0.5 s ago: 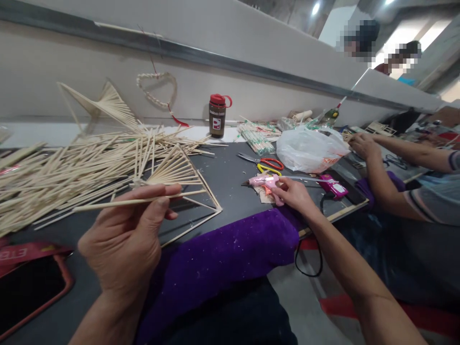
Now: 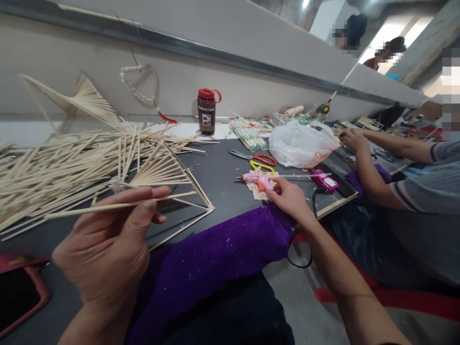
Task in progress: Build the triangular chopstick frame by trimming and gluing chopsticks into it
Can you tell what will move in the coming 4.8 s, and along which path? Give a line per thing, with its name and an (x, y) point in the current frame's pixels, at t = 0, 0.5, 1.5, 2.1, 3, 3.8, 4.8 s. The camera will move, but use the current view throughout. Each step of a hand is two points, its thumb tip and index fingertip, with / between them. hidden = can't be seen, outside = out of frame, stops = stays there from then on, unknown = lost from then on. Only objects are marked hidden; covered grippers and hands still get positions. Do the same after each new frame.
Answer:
wooden chopstick: (122, 205) (121, 205) (103, 182) (110, 166) (137, 187) (160, 182) (159, 183)
left hand: (160, 196)/(157, 188) (161, 198)/(157, 192) (136, 183)/(134, 168) (66, 191)/(63, 173) (115, 182)/(111, 172) (125, 177)/(121, 169) (124, 180)/(116, 172)
right hand: (269, 190)/(272, 181) (273, 190)/(271, 194) (173, 188)/(171, 168) (150, 159)/(146, 164) (148, 177)/(138, 181) (204, 176)/(200, 180) (199, 189)/(201, 198)

